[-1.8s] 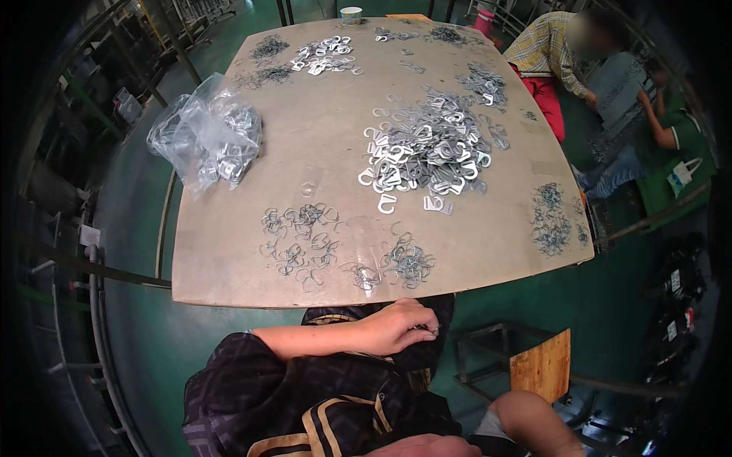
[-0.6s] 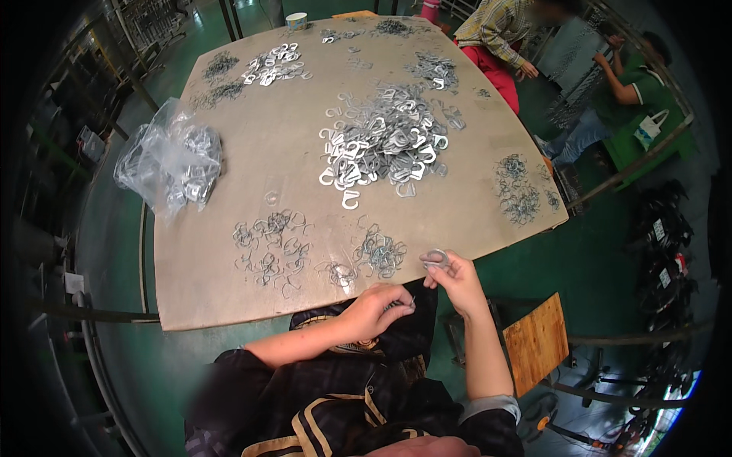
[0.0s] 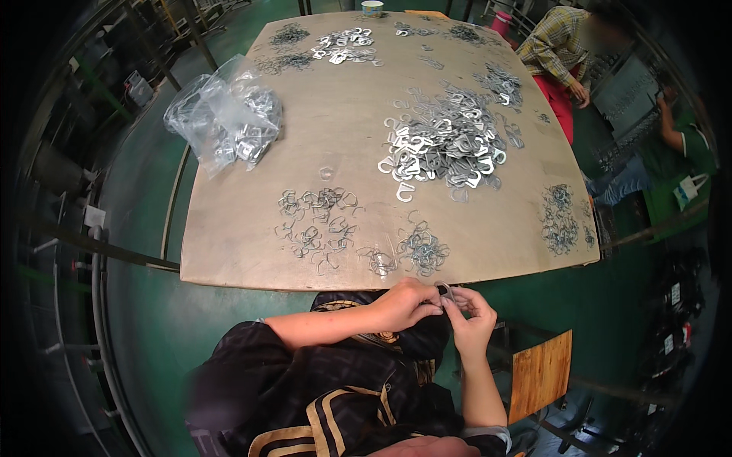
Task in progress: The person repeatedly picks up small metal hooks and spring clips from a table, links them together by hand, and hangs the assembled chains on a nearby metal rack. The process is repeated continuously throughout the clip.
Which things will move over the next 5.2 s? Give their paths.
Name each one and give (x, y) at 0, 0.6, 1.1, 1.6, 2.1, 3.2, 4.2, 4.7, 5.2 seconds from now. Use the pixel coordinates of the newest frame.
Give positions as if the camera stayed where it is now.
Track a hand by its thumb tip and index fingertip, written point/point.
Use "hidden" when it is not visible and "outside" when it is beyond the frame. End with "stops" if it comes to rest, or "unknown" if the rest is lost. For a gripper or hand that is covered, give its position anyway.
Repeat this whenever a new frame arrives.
long chain of linked metal hooks: (438, 302) (426, 298) (439, 294) (427, 293) (437, 293) (532, 373) hidden hidden hidden
flat silver metal hook: (446, 292) (450, 293) (448, 289) (448, 286) (446, 293) (600, 388) hidden hidden hidden
thin wire spring clip: hidden hidden hidden (355, 190) (443, 288) (608, 406) hidden hidden hidden
left hand: (437, 313)/(434, 307) (346, 232)/(344, 225) (344, 207)/(346, 203) (347, 191)/(346, 190) (438, 296)/(437, 290) (482, 272)/(489, 260) (469, 260)/(481, 251) unknown
right hand: (447, 299)/(453, 288) (454, 302)/(457, 293) (454, 298)/(456, 289) (453, 296)/(457, 282) (444, 301)/(460, 279) (593, 403)/(599, 407) unknown

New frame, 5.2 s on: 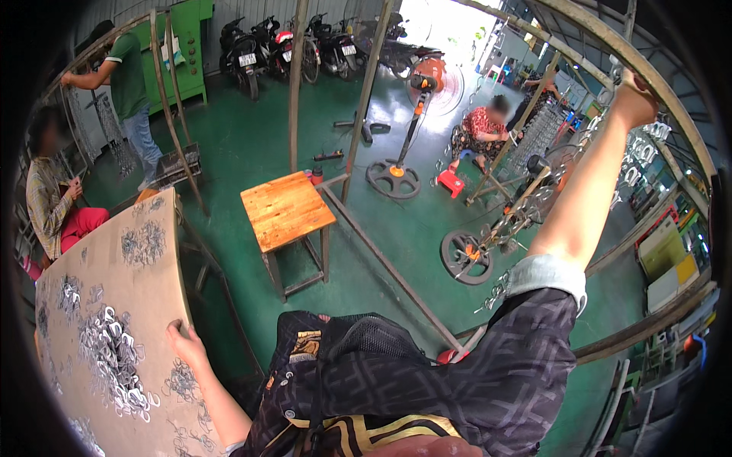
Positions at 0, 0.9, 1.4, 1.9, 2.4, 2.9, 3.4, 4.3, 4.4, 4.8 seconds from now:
long chain of linked metal hooks: (538, 200) (500, 199) hidden hidden hidden hidden hidden hidden hidden hidden
short chain of linked metal hooks: hidden hidden hidden hidden hidden hidden hidden (185, 423) (186, 419) (190, 405)
flat silver metal hook: (130, 361) (130, 361) (130, 361) (130, 361) (130, 361) (144, 350) (152, 368) (182, 425) (183, 422) hidden
thin wire spring clip: hidden hidden hidden hidden hidden (177, 425) (174, 413) (177, 424) (179, 420) (184, 403)
left hand: (188, 329)/(177, 322) (189, 332)/(177, 325) (226, 368)/(214, 364) (212, 386)/(204, 384) (181, 411)/(174, 410) (181, 428)/(182, 430) (178, 414)/(176, 415) (180, 425)/(181, 427) (185, 422)/(186, 425) (188, 405)/(190, 408)
right hand: (626, 64)/(629, 75) (585, 125)/(573, 100) (309, 404)/(298, 412) (279, 369)/(276, 366) (276, 377)/(268, 376) (156, 348)/(144, 340) (147, 363)/(149, 365) (167, 399)/(153, 394) (167, 399)/(153, 395) (159, 399)/(159, 395)

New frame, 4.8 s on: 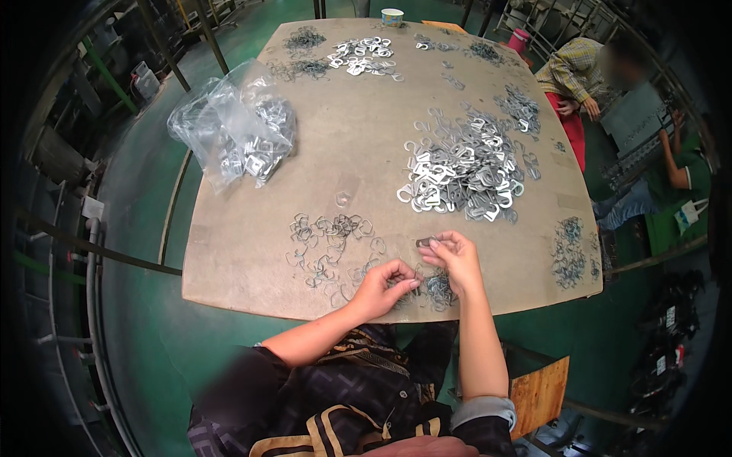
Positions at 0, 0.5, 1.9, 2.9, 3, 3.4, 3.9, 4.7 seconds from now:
short chain of linked metal hooks: (414, 286) (427, 281) (486, 269) (439, 266) (439, 267) (417, 269) (415, 274) (452, 308)
flat silver metal hook: (427, 243) (424, 259) (493, 264) (443, 263) (442, 263) hidden hidden hidden
flat silver metal hook: hidden hidden hidden hidden hidden hidden (497, 236) (506, 262)
thin wire spring clip: hidden hidden (345, 261) (439, 258) (440, 256) (431, 259) (426, 263) hidden
left hand: (415, 284)/(410, 282) (424, 282)/(419, 277) (351, 292)/(345, 289) (430, 267)/(430, 262) (432, 265)/(432, 259) (423, 264)/(423, 261) (418, 272)/(418, 267) (453, 305)/(453, 300)
right hand: (428, 239)/(431, 240) (431, 265)/(435, 260) (499, 274)/(504, 270) (445, 272)/(448, 265) (444, 273)/(448, 266) (465, 202)/(476, 173) (496, 246)/(500, 230) (505, 267)/(510, 254)

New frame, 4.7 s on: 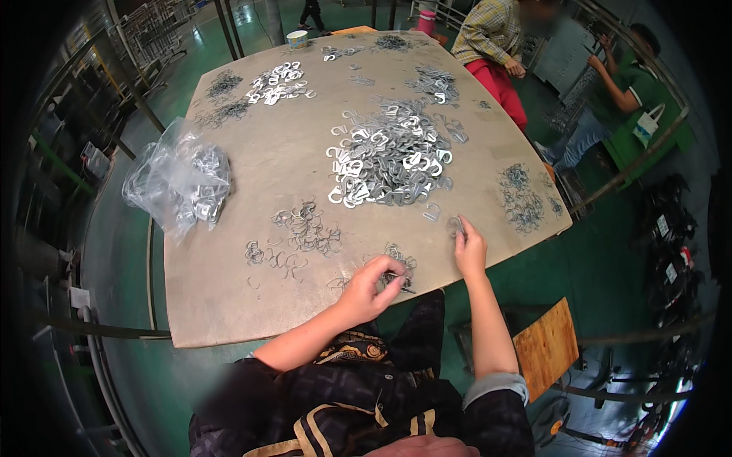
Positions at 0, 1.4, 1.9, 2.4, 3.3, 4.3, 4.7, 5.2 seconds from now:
short chain of linked metal hooks: (400, 283) (437, 232) (402, 232) (383, 240) (417, 291) (422, 323) stops
flat silver metal hook: (455, 227) (441, 224) (403, 225) hidden hidden hidden hidden hidden
flat silver metal hook: (431, 211) (431, 211) (431, 211) (431, 211) (445, 256) (430, 317) (424, 317) (424, 318)
thin wire spring clip: hidden hidden (365, 231) (381, 226) (426, 285) hidden hidden hidden
left hand: (401, 281)/(399, 275) (337, 223)/(335, 225) (360, 235)/(359, 230) (374, 231)/(373, 227) (417, 289)/(417, 286) (408, 231)/(389, 209) (328, 238)/(329, 235) (330, 233)/(331, 229)
right hand: (456, 233)/(457, 219) (451, 232)/(456, 213) (414, 236)/(421, 209) (422, 227)/(433, 199) (445, 261)/(442, 241) (432, 324)/(432, 307) (427, 323)/(424, 310) (429, 325)/(424, 311)

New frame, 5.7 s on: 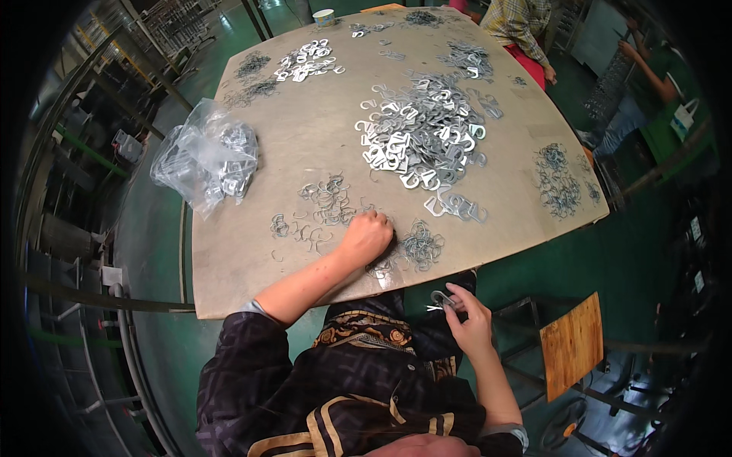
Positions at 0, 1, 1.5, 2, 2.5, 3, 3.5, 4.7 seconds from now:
short chain of linked metal hooks: (441, 302) (449, 301) (440, 302) (440, 302) (435, 299) (438, 291) (435, 287) (443, 292)
flat silver metal hook: (477, 213) (477, 213) (472, 210) (482, 217) (475, 247) (441, 274) (442, 283) hidden
left hand: (383, 231)/(379, 230) (443, 304)/(444, 297) (440, 306)/(442, 303) (440, 309)/(442, 304) (439, 304)/(440, 298) (436, 300)/(437, 293) (401, 268)/(405, 262) (441, 296)/(441, 290)
right hand: (447, 307)/(450, 286) (449, 306)/(461, 280) (472, 218)/(474, 202) (484, 229)/(483, 211) (478, 245)/(479, 245) (448, 280)/(444, 281) (448, 290)/(448, 285) (441, 298)/(443, 290)

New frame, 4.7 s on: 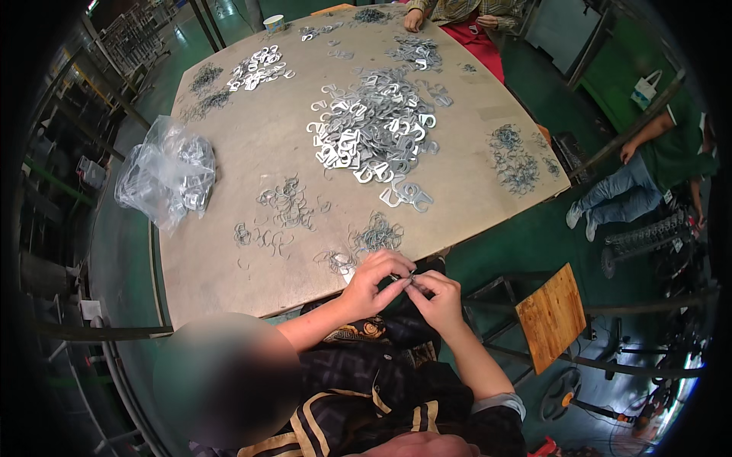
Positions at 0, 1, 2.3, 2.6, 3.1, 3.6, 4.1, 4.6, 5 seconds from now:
flat silver metal hook: (422, 202) (426, 229) (416, 270) (411, 273) (409, 274) (407, 272) (411, 275) hidden hidden
left hand: (406, 283)/(406, 277) (402, 288)/(403, 284) (345, 202)/(339, 186) (335, 202)/(332, 191) (285, 201)/(293, 199) (301, 174)/(303, 174) (403, 285)/(400, 282) (403, 291)/(400, 286) (404, 298)/(401, 293)
right hand: (408, 286)/(409, 278) (425, 229)/(432, 229) (421, 276)/(428, 274) (420, 279)/(427, 278) (416, 279)/(424, 277) (414, 282)/(419, 276) (410, 283)/(416, 278) (425, 262)/(428, 255) (417, 203)/(427, 197)

